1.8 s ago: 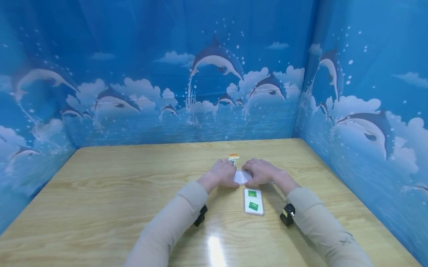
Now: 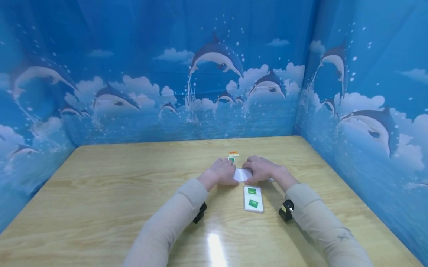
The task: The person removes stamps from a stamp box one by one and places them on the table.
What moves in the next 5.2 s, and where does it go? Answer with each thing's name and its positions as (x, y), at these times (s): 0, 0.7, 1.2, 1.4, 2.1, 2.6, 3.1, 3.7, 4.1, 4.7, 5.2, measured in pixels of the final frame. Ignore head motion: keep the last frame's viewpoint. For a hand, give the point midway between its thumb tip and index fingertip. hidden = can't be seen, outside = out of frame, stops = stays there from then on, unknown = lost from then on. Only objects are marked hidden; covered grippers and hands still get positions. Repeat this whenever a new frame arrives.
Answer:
left hand: (236, 177) (237, 176) (237, 174) (237, 165) (238, 173) (244, 190) (249, 197) stops
right hand: (243, 176) (244, 175) (245, 174) (248, 171) (259, 169) (256, 185) (253, 197) stops

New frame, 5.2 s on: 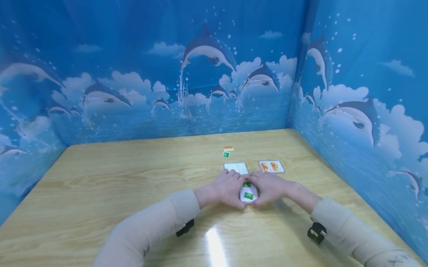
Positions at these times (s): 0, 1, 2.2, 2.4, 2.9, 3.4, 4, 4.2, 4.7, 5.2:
clear plastic box lid: (248, 191) (248, 193) (248, 193) (248, 193) (248, 192) (250, 191) (262, 188) (263, 189) (267, 191) (270, 196)
right hand: (247, 191) (248, 196) (247, 194) (247, 195) (247, 193) (250, 190) (261, 186) (263, 187) (268, 190) (270, 196)

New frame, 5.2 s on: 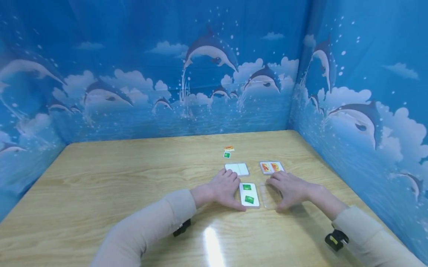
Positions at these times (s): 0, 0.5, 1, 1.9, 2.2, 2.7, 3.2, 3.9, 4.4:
right hand: (271, 196) (270, 195) (261, 186) (249, 188) (249, 188) (248, 187) (248, 188) (249, 186) (252, 181)

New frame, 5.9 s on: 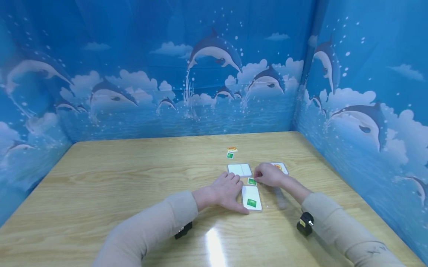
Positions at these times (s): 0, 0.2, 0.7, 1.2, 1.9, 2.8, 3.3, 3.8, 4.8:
green postage stamp: (251, 202) (251, 202) (251, 202) (251, 202) (251, 202) (251, 202) (252, 202) (253, 196) (258, 170)
right hand: (254, 180) (255, 179) (257, 174) (255, 182) (252, 201) (253, 205) (254, 202) (257, 195) (261, 171)

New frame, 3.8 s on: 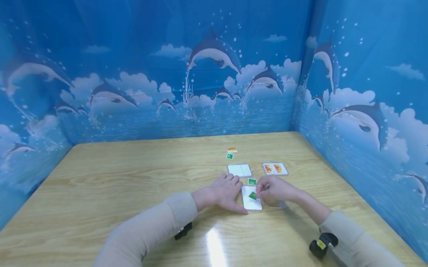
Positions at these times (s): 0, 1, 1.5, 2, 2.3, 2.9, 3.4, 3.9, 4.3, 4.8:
clear plastic box lid: (276, 204) (276, 204) (276, 204) (276, 204) (276, 204) (276, 204) (276, 204) (273, 197) stops
green postage stamp: (253, 196) (258, 170) (257, 173) stops
left hand: (244, 200) (244, 199) (244, 200) (244, 199) (244, 199) (249, 194) (259, 190) (268, 195) stops
right hand: (257, 195) (260, 171) (260, 173) (261, 175) (261, 175) (264, 169) (272, 174) (274, 191) stops

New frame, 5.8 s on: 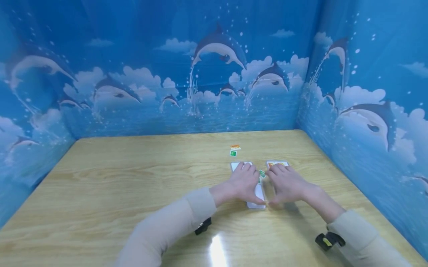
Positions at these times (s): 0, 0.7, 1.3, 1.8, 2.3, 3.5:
clear plastic box lid: (265, 189) (257, 194) (255, 195) stops
left hand: (260, 190) (253, 196) (251, 197) stops
right hand: (267, 189) (259, 196) (257, 197) stops

